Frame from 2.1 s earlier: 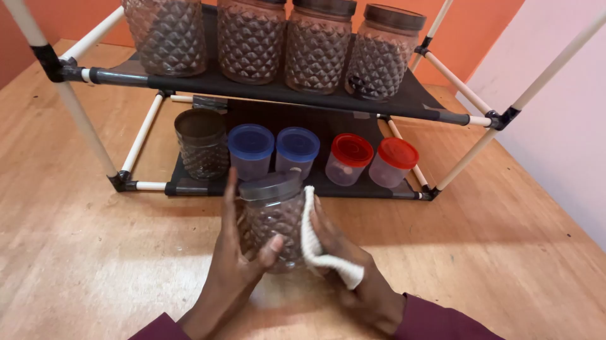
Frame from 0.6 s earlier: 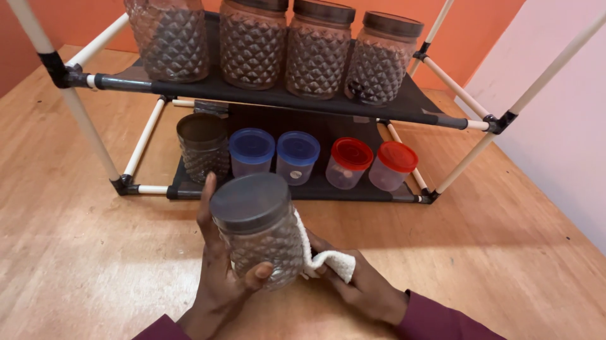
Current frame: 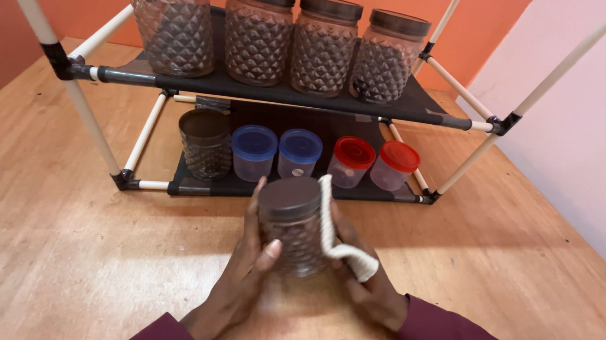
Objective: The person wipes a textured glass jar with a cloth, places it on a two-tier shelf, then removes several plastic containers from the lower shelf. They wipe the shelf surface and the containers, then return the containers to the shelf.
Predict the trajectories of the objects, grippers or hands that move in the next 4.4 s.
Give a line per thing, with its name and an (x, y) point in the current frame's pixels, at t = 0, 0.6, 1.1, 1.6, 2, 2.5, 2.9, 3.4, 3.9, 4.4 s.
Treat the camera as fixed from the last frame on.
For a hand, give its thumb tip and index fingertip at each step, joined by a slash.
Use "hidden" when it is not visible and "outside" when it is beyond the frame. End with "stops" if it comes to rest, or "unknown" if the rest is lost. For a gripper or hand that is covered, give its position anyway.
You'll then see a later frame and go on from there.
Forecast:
textured glass jar with dark lid: (293, 227) (268, 230) (258, 216) (321, 258) (491, 124) (454, 66) (434, 68) (438, 65) (435, 65) (429, 67)
white cloth: (336, 246) (323, 256) (295, 295) (313, 285) stops
left hand: (280, 241)/(262, 182) (286, 258)/(263, 205) (287, 252)/(242, 196) (326, 308)/(318, 215) (314, 268)/(307, 206) (308, 260)/(304, 211) stops
right hand: (332, 263)/(335, 206) (318, 268)/(302, 234) (338, 337)/(302, 293) (322, 304)/(340, 219) (495, 156)/(557, 97) (457, 65)/(503, 25) (436, 68)/(478, 27) (429, 79)/(483, 25) (426, 80)/(480, 29) (418, 83)/(466, 24)

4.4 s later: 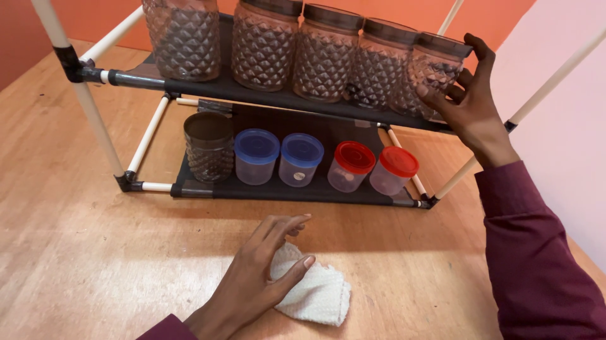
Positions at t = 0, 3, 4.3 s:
textured smoky glass jar: (209, 150) (209, 150) (232, 179)
dark round jar lid: (208, 127) (208, 127) (240, 146)
left hand: (310, 263)/(307, 217) (283, 242)/(280, 209) (251, 199)/(210, 153)
right hand: (420, 92)/(468, 36) (236, 91)/(246, 33) (327, 238)/(333, 201)

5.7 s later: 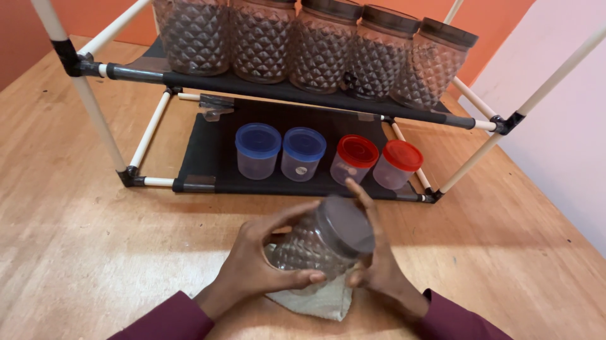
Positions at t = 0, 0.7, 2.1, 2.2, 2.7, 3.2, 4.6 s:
textured smoky glass jar: (314, 246) (328, 246) (327, 222) (330, 219) (356, 210) (399, 191) (412, 207)
dark round jar lid: (347, 226) (299, 238) (276, 208) (271, 202) (215, 214) (206, 236) (206, 234)
left hand: (319, 285)/(316, 205) (309, 284)/(314, 204) (280, 209)/(277, 202) (273, 206)/(270, 193) (220, 194)/(221, 190) (215, 214)/(213, 211) (265, 161)/(240, 100)
right hand: (346, 281)/(344, 194) (320, 286)/(317, 208) (311, 263)/(329, 190) (315, 259)/(334, 189) (349, 250)/(357, 179) (399, 217)/(404, 163) (428, 201)/(437, 148)

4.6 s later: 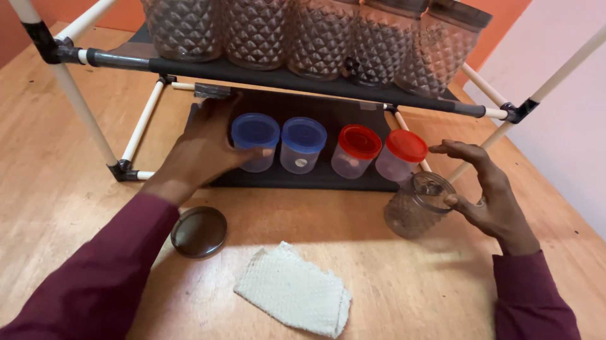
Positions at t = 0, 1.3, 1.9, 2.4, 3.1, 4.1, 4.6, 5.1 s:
clear plastic container: (255, 154) (325, 273) (332, 266) (336, 261) (331, 261) (333, 238) (334, 232) (337, 233)
blue plastic lid: (255, 130) (298, 263) (304, 257) (303, 254) (296, 258) (282, 229) (209, 197) (153, 205)
left hand: (265, 155)/(239, 90) (315, 287)/(303, 221) (317, 299)/(320, 219) (317, 295)/(313, 212) (318, 290)/(303, 211) (301, 255)/(284, 195) (199, 168)/(211, 166) (164, 185)/(160, 178)
right hand: (437, 200)/(448, 143) (318, 314)/(301, 229) (325, 306)/(310, 229) (320, 301)/(315, 221) (314, 300)/(318, 224) (320, 281)/(339, 207) (324, 272)/(347, 202) (324, 270)/(355, 203)

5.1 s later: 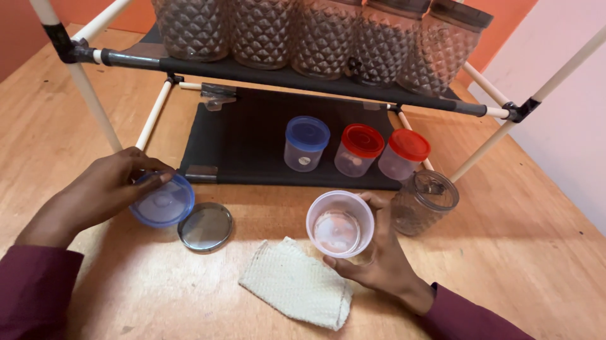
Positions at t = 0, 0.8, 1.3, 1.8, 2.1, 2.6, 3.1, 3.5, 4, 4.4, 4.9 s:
clear plastic container: (340, 225) (377, 236) (475, 237) (472, 211) (463, 209) (460, 203) stops
blue plastic lid: (162, 198) (145, 213) (136, 211) stops
clear plastic container with sticker: (305, 154) (305, 154) (305, 154) (305, 154) (305, 154) (305, 154) (305, 154) (302, 157) (317, 251) (316, 255) (308, 227)
blue plastic lid: (308, 132) (308, 132) (308, 132) (308, 132) (308, 132) (308, 132) (308, 132) (305, 134) (288, 234) (285, 244) (274, 217)
left hand: (171, 180)/(167, 174) (136, 194)/(141, 186) (158, 180)/(149, 165) (183, 172)/(171, 157) (189, 175)/(179, 158) (241, 200)/(234, 187) (279, 231)/(266, 222) (278, 220)/(271, 200) (302, 276)/(299, 191) (302, 281)/(299, 205) (296, 239)/(279, 182)
right hand: (327, 262)/(357, 197) (368, 271)/(393, 198) (454, 253)/(498, 203) (457, 225)/(508, 183) (448, 225)/(494, 183) (442, 232)/(488, 202) (302, 180)/(310, 130) (300, 167)/(316, 111) (291, 277)/(322, 199) (287, 288)/(293, 199) (283, 267)/(301, 189)

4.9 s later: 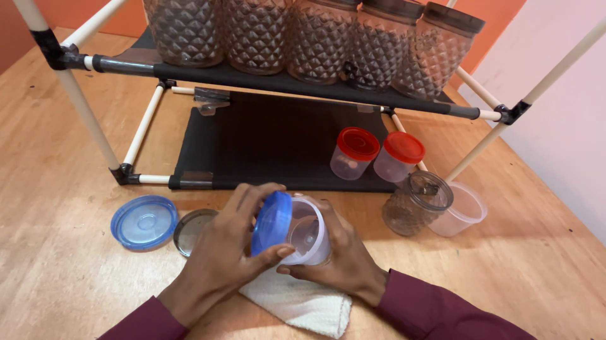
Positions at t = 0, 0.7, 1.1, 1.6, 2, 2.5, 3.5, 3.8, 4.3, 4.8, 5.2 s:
clear plastic container with sticker: (306, 232) (300, 225) (300, 225) (305, 227) (412, 255) (491, 254) (480, 246) stops
blue plastic lid: (272, 225) (178, 217) (139, 272) (129, 280) (120, 278) stops
plastic container with red lid: (354, 153) (354, 153) (354, 153) (354, 153) (354, 153) (354, 153) (354, 153) (354, 153) (340, 145) (327, 149) (299, 234)
left hand: (295, 247)/(276, 188) (185, 194)/(184, 182) (173, 246)/(173, 238) (148, 252)/(164, 225) (151, 239)/(163, 218) (202, 222)/(199, 204) (294, 264)/(283, 253) (295, 267)/(286, 254) (295, 268)/(283, 260) (296, 268)/(286, 258) (309, 277)/(288, 192)
right hand: (281, 274)/(298, 195) (284, 266)/(302, 193) (285, 267)/(302, 194) (295, 268)/(306, 197) (395, 289)/(419, 210) (483, 277)/(514, 230) (360, 223)/(366, 179) (340, 169)/(347, 132) (332, 162)/(343, 132) (323, 172)/(333, 135) (290, 272)/(315, 226)

